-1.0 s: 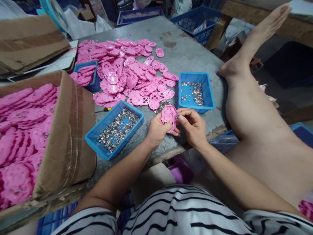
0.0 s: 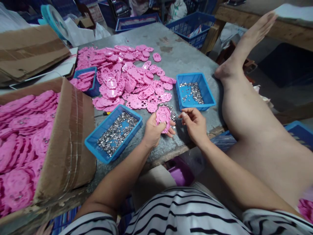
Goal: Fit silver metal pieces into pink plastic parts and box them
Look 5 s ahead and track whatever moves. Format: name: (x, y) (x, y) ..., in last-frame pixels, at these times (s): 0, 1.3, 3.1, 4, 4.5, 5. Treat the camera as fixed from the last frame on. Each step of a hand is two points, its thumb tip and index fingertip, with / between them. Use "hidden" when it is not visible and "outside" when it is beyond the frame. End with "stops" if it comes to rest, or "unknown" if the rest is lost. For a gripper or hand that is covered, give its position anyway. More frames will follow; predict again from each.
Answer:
pink plastic part: (163, 119) (159, 115) hidden hidden (154, 115) (155, 115)
small silver metal piece: hidden hidden hidden hidden (163, 110) (163, 117)
left hand: (169, 122)/(166, 115) (154, 109)/(164, 111) unknown
right hand: (181, 112)/(182, 111) (178, 118)/(176, 119) (141, 114)/(135, 114) (124, 119)/(124, 121) (161, 111)/(166, 110) (163, 117)/(166, 117)

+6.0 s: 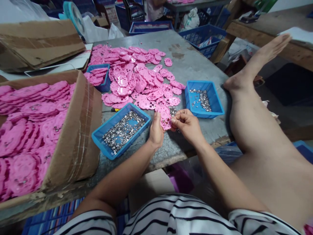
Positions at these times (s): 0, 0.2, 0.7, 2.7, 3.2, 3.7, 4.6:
small silver metal piece: hidden hidden hidden hidden hidden (155, 105) (172, 119)
right hand: (171, 119)/(174, 124) (171, 120)/(173, 125) (170, 120)/(174, 125) (131, 121)/(130, 123) (128, 124)/(129, 123) (150, 102)/(159, 109) (170, 119)/(176, 122)

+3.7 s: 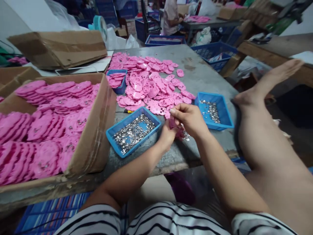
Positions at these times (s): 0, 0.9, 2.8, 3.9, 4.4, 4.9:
small silver metal piece: (170, 112) (182, 127) stops
right hand: (165, 109)/(172, 116) (181, 126)/(185, 130) (183, 123)/(186, 130) (182, 123)/(186, 129) (182, 124)/(187, 131) (181, 125)/(185, 128)

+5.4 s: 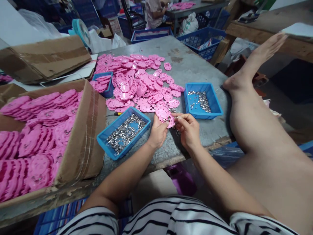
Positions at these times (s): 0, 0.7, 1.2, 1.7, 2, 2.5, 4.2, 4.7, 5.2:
pink plastic part: (164, 115) (113, 110) (1, 128) hidden hidden hidden hidden hidden hidden
pink plastic part: hidden hidden hidden hidden hidden hidden (169, 122) (164, 125) (162, 124)
left hand: (171, 122)/(165, 108) (111, 120)/(112, 92) (20, 132)/outside (31, 142)/(18, 139) (60, 115)/(51, 106) (158, 100)/(159, 99) (176, 127)/(171, 122) (174, 128)/(169, 124) (171, 126)/(167, 122)
right hand: (176, 117)/(179, 120) (160, 131)/(165, 130) (157, 133)/(162, 131) (159, 134)/(162, 134) stops

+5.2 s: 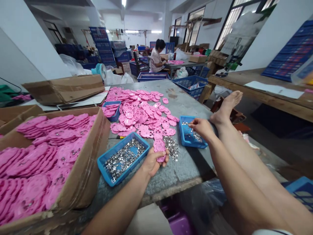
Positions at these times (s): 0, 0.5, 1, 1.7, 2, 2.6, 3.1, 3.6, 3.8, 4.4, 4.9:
pink plastic part: (159, 149) (160, 150) (158, 148) (158, 149) (161, 151) (162, 151) (166, 152) (167, 154) (167, 154) (166, 154) (165, 152)
small silver metal piece: (188, 125) (165, 150) (165, 150) (168, 150) (167, 154) (169, 150) hidden hidden hidden hidden hidden
left hand: (168, 152)/(164, 148) (169, 151)/(165, 148) (169, 150)/(163, 147) (168, 152)/(164, 148) (169, 156)/(167, 153) (165, 146)/(167, 149) (165, 144)/(170, 149) (166, 144)/(172, 152) (166, 144)/(172, 153) (169, 148)/(171, 150) (172, 156)/(169, 147)
right hand: (184, 126)/(190, 127) (167, 150)/(168, 153) (167, 151)/(163, 152) (168, 150)/(169, 150) (166, 154)/(170, 157) (169, 149)/(171, 156) (169, 150)/(170, 154) (167, 152)/(169, 157) (167, 153)/(168, 157) (167, 153)/(170, 156) (166, 151)/(166, 154)

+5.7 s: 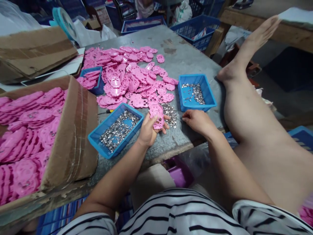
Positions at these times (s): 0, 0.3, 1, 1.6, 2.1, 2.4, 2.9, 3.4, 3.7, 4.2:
small silver metal piece: hidden hidden (177, 114) (167, 120) (163, 121) (167, 116) stops
left hand: (160, 115)/(160, 112) (148, 108)/(162, 111) (159, 112)/(162, 114) (167, 121)/(159, 116) (166, 119)/(157, 116) (159, 111)/(164, 109) (167, 123)/(160, 104) (169, 125)/(162, 108) (169, 126)/(162, 110) (163, 123)/(160, 105)
right hand: (183, 118)/(180, 118) (179, 116)/(176, 116) (177, 114)/(178, 114) (167, 120)/(168, 119) (161, 121)/(168, 123) (166, 116)/(172, 119) (165, 118)/(168, 121) (164, 118)/(168, 122) (164, 119)/(168, 122) (168, 117)/(171, 118)

